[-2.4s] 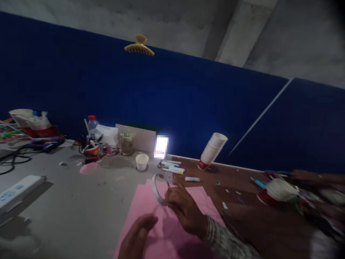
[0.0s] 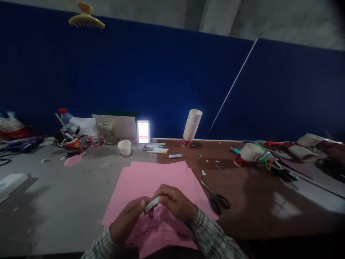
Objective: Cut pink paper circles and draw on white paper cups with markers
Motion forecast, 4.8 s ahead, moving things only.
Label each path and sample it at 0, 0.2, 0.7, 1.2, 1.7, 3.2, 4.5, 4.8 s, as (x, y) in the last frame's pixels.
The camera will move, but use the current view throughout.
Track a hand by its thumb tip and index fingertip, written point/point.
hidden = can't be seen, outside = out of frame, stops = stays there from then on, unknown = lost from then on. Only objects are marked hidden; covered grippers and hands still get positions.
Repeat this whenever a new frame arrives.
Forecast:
thin tape ring: (153, 204) (154, 203) (154, 204) (155, 203) (155, 202) (173, 209) stops
left hand: (148, 200)/(152, 210) (149, 202)/(154, 202) (147, 206)/(148, 215) (154, 204)/(151, 203) (154, 195)/(153, 192) (157, 233)/(160, 212) (173, 222)/(174, 194) (173, 223)/(174, 194)
right hand: (156, 196)/(152, 202) (156, 197)/(151, 201) (155, 198)/(151, 204) (155, 199)/(152, 205) (154, 199)/(151, 203) (182, 208)/(181, 193) (217, 203)/(217, 195) (211, 194)/(208, 186)

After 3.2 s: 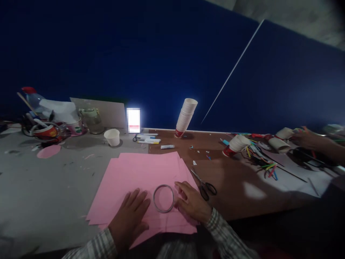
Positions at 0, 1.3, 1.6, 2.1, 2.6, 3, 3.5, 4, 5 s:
white marker with yellow end: (149, 142) (149, 142) (149, 142) (149, 142) (141, 143) (151, 194) (102, 185) (138, 182) (172, 172)
yellow marker cap: (156, 142) (156, 142) (156, 142) hidden hidden hidden (181, 193) (161, 163) (162, 170)
left hand: (147, 222)/(150, 202) (163, 211)/(164, 184) (163, 211)/(164, 185) (165, 215)/(165, 186) (169, 221)/(166, 186) (148, 195)/(150, 189) (93, 170)/(97, 182) (134, 172)/(133, 177) (156, 181)/(154, 173)
right hand: (173, 197)/(172, 183) (206, 191)/(206, 184) (201, 183)/(198, 176) (156, 140)/(156, 144) (144, 144)/(144, 141) (161, 200)/(159, 204) (177, 192)/(176, 210) (158, 164)/(158, 164) (167, 175)/(171, 175)

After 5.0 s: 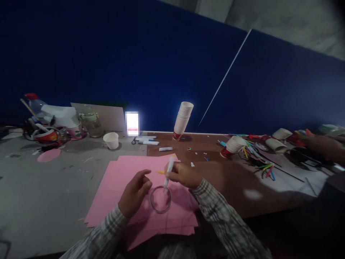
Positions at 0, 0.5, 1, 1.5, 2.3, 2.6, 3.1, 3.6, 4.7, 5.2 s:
thin tape ring: (161, 199) (161, 199) (160, 199) (160, 199) (160, 199) (160, 199) (160, 198) (161, 199) (157, 195) (141, 194)
white marker with yellow end: (169, 173) (189, 201) (183, 207) (184, 209) hidden hidden (191, 207) (182, 212) (181, 209) (179, 201)
left hand: (153, 182)/(152, 174) (161, 223)/(161, 187) (159, 213)/(159, 187) (159, 213)/(159, 186) (160, 215)/(159, 185) (160, 214)/(160, 186) (159, 214)/(158, 185) (162, 226)/(160, 192) (149, 209)/(154, 189) (130, 203)/(135, 194)
right hand: (164, 176)/(168, 176) (186, 203)/(181, 193) (182, 210)/(175, 198) (182, 210)/(175, 199) unknown

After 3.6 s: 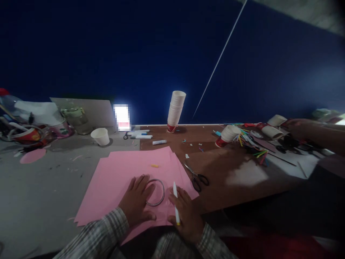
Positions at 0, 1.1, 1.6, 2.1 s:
stack of pink paper sheets: (152, 174) (152, 174) (151, 180) (149, 181)
thin tape ring: (155, 193) (151, 189) (133, 189) (128, 189)
white marker with yellow end: (176, 204) (176, 201) (173, 193) (170, 194)
left hand: (157, 219)/(154, 186) (143, 203)/(148, 183) (123, 199)/(128, 190) (118, 201)/(124, 197)
right hand: (169, 216)/(169, 195) (165, 231)/(166, 196) (164, 230)/(164, 187) (162, 211)/(161, 185)

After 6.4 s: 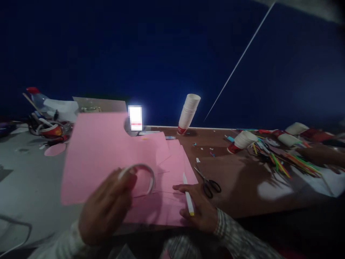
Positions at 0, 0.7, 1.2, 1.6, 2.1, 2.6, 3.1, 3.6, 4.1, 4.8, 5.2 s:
pink sheet with a curved cutout: (102, 155) (123, 205) (120, 203) stops
thin tape ring: (137, 181) (141, 221) (147, 206) (147, 206) (147, 206) (148, 207) (148, 210) (149, 204) stops
white marker with yellow end: (188, 196) (167, 219) (177, 214) (177, 216) (175, 221) stops
left hand: (132, 195)/(140, 185) (132, 226)/(142, 215) (144, 216)/(147, 211) (140, 216)/(144, 214) (140, 218)/(148, 208) (145, 218)/(150, 208) (145, 221)/(149, 212) (147, 218)/(150, 204) (146, 218)/(150, 205) (142, 216)/(149, 199) (142, 215)/(149, 199)
right hand: (181, 205)/(180, 186) (168, 228)/(159, 218) (173, 223)/(167, 210) (172, 227)/(166, 211) (170, 236)/(163, 221) (170, 236)/(163, 220) (171, 237)/(164, 221) (170, 237)/(164, 220) (170, 240)/(163, 221) stops

